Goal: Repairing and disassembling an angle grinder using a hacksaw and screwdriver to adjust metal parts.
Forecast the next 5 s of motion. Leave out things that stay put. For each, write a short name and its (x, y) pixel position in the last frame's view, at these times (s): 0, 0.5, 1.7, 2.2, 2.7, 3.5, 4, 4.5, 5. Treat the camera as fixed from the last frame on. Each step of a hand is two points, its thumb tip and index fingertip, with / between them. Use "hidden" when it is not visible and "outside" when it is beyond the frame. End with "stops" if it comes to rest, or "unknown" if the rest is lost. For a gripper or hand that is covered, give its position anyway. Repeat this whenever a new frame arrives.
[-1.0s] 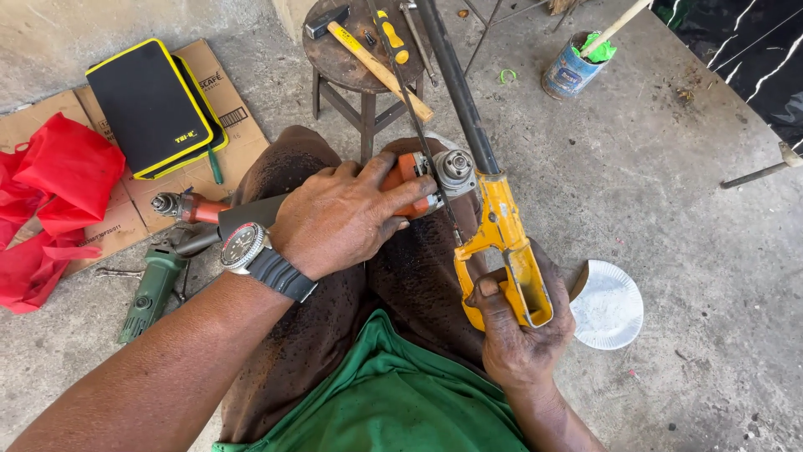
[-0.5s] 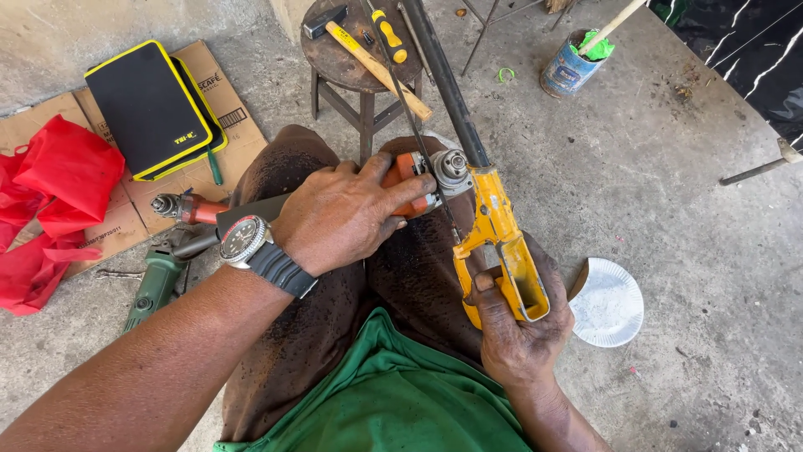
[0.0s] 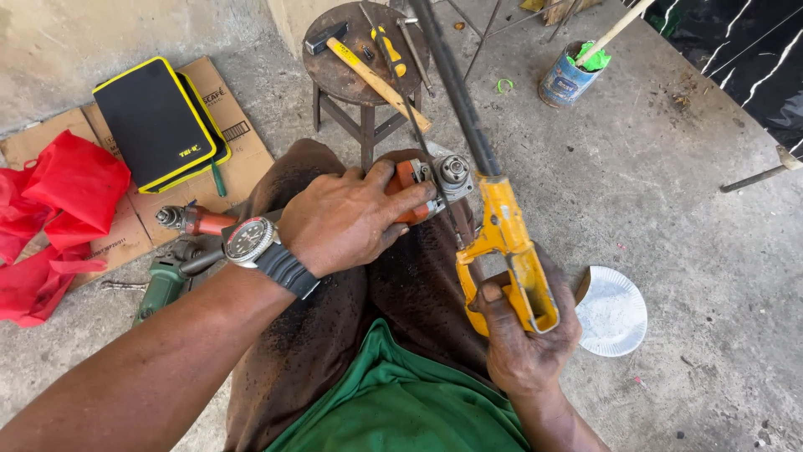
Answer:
yellow-handled hacksaw: (494, 185) (509, 184) (487, 184) (489, 185) (505, 230) (503, 254) (498, 217) (563, 177) (500, 168)
right hand: (492, 287)/(520, 248) (503, 292)/(525, 259) (489, 293)/(513, 244) (498, 297)/(508, 262) (515, 336)/(523, 317) (519, 358)/(515, 361) (505, 303)/(501, 315) (551, 313)/(538, 300) (511, 285)/(512, 278)

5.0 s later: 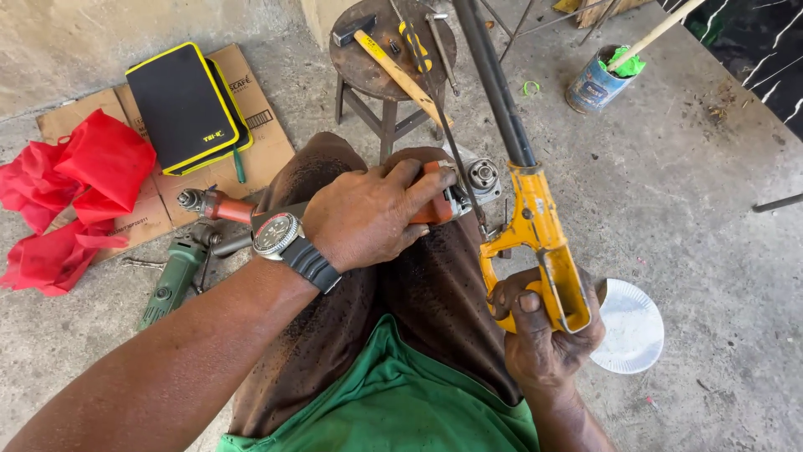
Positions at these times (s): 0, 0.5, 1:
yellow-handled hacksaw: (526, 172) (508, 170) (505, 172)
right hand: (529, 293)/(529, 286) (511, 284)/(520, 266) (508, 286)/(517, 263)

